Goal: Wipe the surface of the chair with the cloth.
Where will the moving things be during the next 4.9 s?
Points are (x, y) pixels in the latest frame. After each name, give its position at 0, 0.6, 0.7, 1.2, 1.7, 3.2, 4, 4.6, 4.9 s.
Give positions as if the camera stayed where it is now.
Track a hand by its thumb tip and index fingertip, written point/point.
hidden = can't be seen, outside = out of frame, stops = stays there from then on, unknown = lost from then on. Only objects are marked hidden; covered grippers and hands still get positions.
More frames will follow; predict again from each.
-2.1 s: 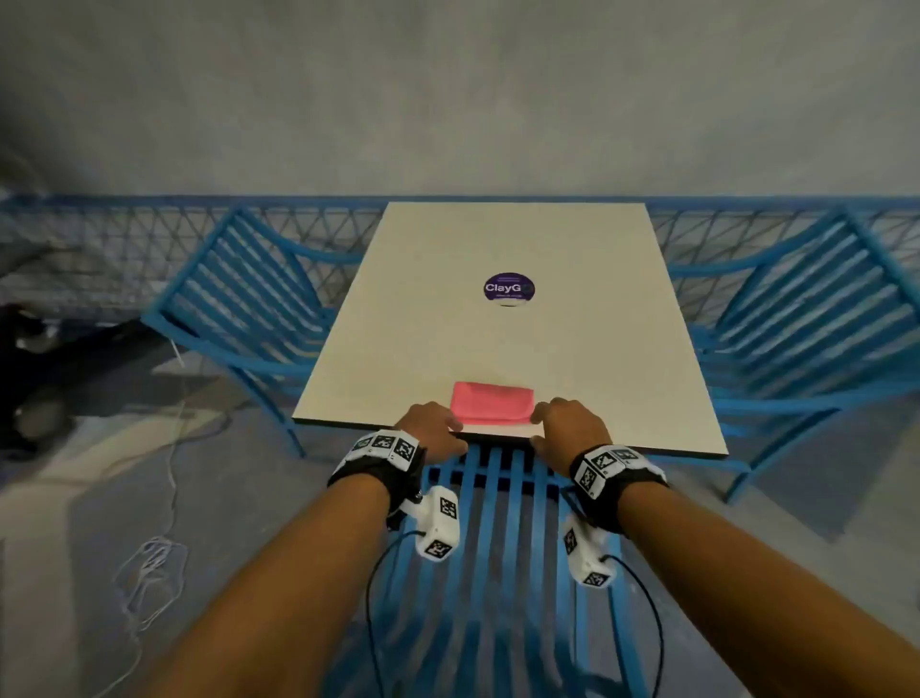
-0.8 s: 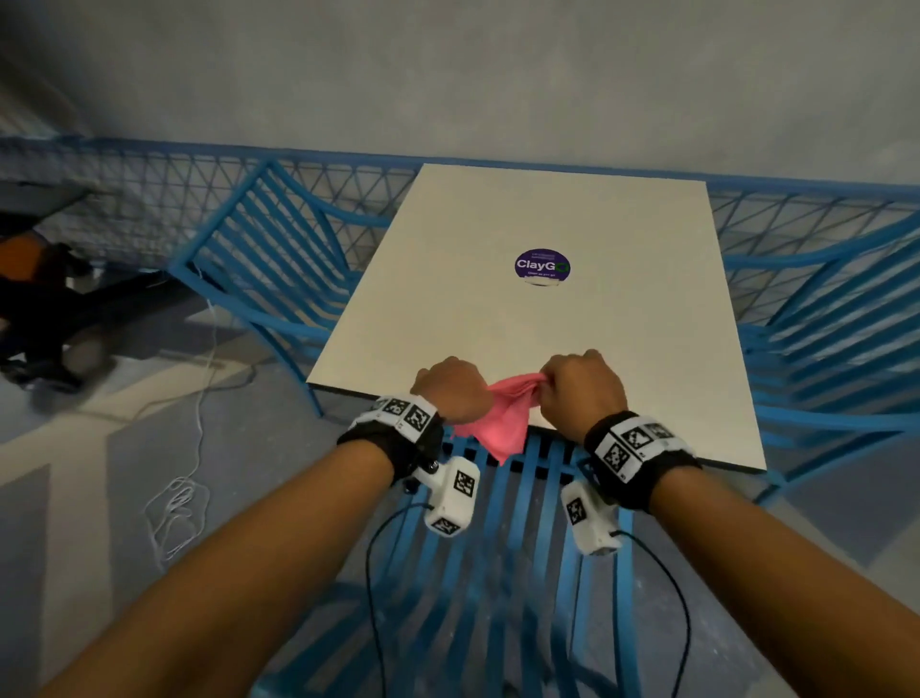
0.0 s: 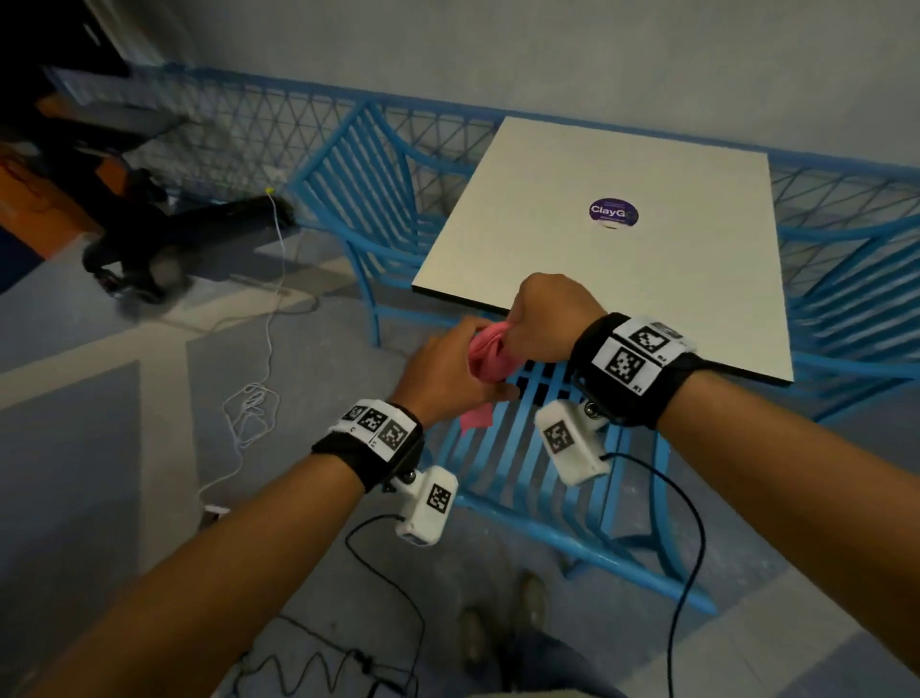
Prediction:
pink cloth: (487, 360) (411, 412) (415, 425) (466, 475) (430, 421) (582, 520) (525, 495) (645, 513) (567, 487)
left hand: (517, 392)/(494, 334) (404, 417)/(395, 422) (391, 440)/(395, 430) (463, 488)/(466, 476) (409, 438)/(420, 428) (584, 520)/(585, 530) (520, 500)/(516, 501) (640, 503)/(637, 536) (565, 493)/(552, 515)
right hand: (518, 340)/(532, 340) (440, 408)/(463, 402) (449, 415)/(468, 409) (474, 439)/(483, 438) (480, 437)/(499, 425) (598, 481)/(616, 475) (640, 508)/(658, 494) (674, 518)/(689, 507) (706, 541)/(721, 531)

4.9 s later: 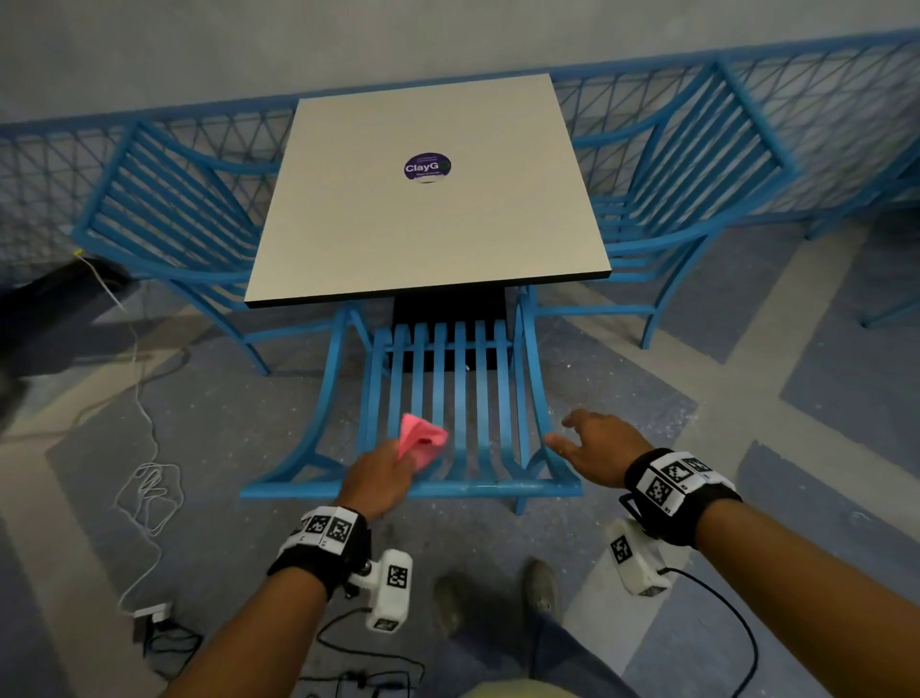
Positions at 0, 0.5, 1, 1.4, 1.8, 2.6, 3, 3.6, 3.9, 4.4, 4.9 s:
pink cloth: (420, 439) (543, 452) (578, 450) (479, 430) (595, 472) (213, 553) (318, 529) (277, 521) (356, 530) (265, 534) (405, 526)
left hand: (424, 445)/(420, 469) (533, 462)/(530, 468) (587, 424)/(597, 452) (482, 426)/(483, 450) (576, 470)/(576, 484) (207, 526)/(198, 508) (311, 506)/(333, 513) (256, 516)/(261, 498) (319, 510)/(340, 500) (248, 522)/(262, 518) (366, 506)/(371, 499)
right hand: (548, 435)/(567, 420) (570, 416)/(588, 417) (575, 392)/(588, 404) (541, 378)/(560, 380) (517, 391)/(536, 386) (319, 444)/(338, 424) (287, 462)/(311, 438) (297, 464)/(326, 445) (322, 460)/(340, 443) (339, 454)/(362, 440) (362, 458)/(388, 449)

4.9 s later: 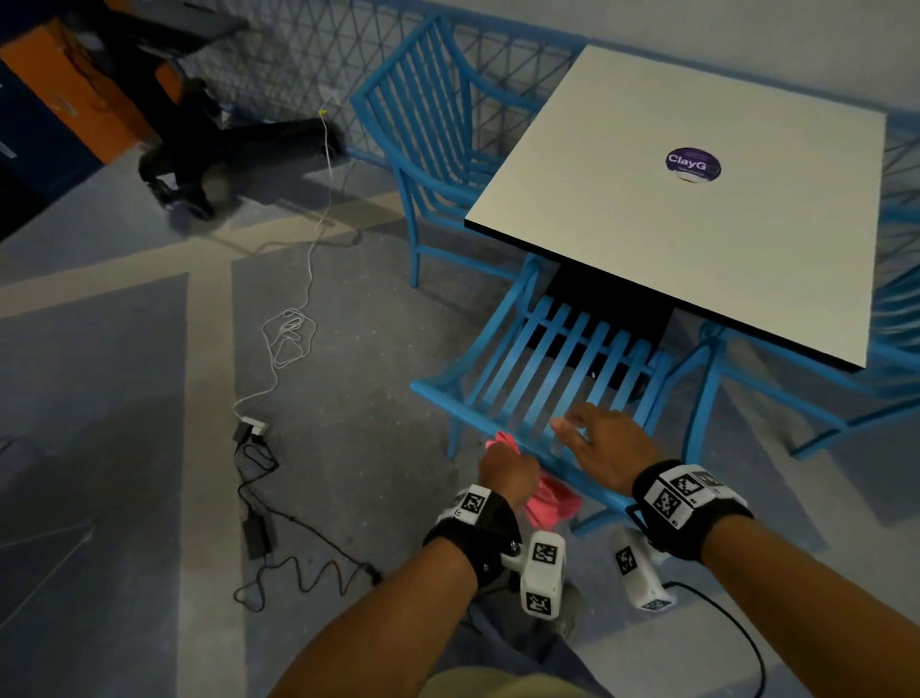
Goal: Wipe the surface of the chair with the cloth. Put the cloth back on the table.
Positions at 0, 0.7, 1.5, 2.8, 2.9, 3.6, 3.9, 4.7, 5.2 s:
pink cloth: (545, 496) (482, 488) (705, 628) (871, 612) (847, 604) (756, 521) (731, 506) (407, 395) (396, 426)
left hand: (520, 459)/(520, 454) (479, 451)/(481, 471) (705, 566)/(688, 564) (825, 598)/(872, 601) (809, 594)/(824, 594) (757, 533)/(736, 523) (752, 516)/(744, 510) (417, 390)/(426, 387) (400, 415)/(401, 423)
right hand: (556, 419)/(566, 422) (632, 435)/(639, 443) (747, 508)/(756, 509) outside/(899, 568) (913, 554)/(891, 561) (809, 471)/(794, 486) (788, 469)/(773, 482) (559, 413)/(562, 415) (511, 397)/(516, 401)

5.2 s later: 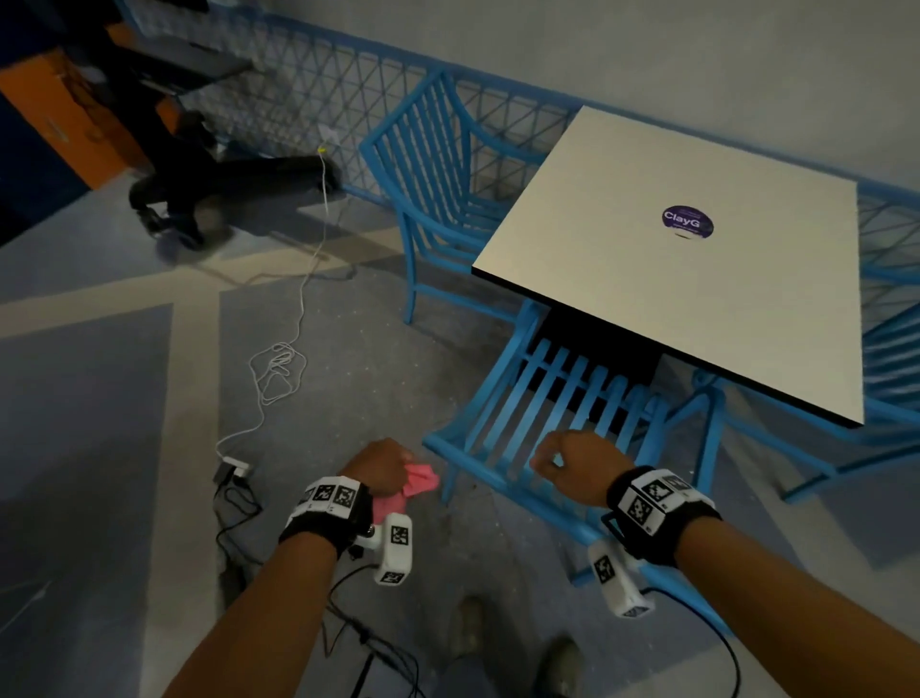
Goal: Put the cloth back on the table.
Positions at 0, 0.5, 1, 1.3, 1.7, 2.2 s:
pink cloth: (408, 485) (514, 457) (644, 406) (674, 355) (676, 311) (668, 321)
left hand: (413, 473)/(413, 481) (539, 462)/(550, 451) (606, 400)/(614, 388) (648, 346)/(659, 339) (654, 303)/(661, 307) (646, 340)/(654, 310)
right hand: (533, 459)/(537, 462) (531, 465)/(537, 426) (700, 413)/(707, 423) (725, 358)/(717, 368) (712, 317)/(701, 321) (697, 349)/(685, 336)

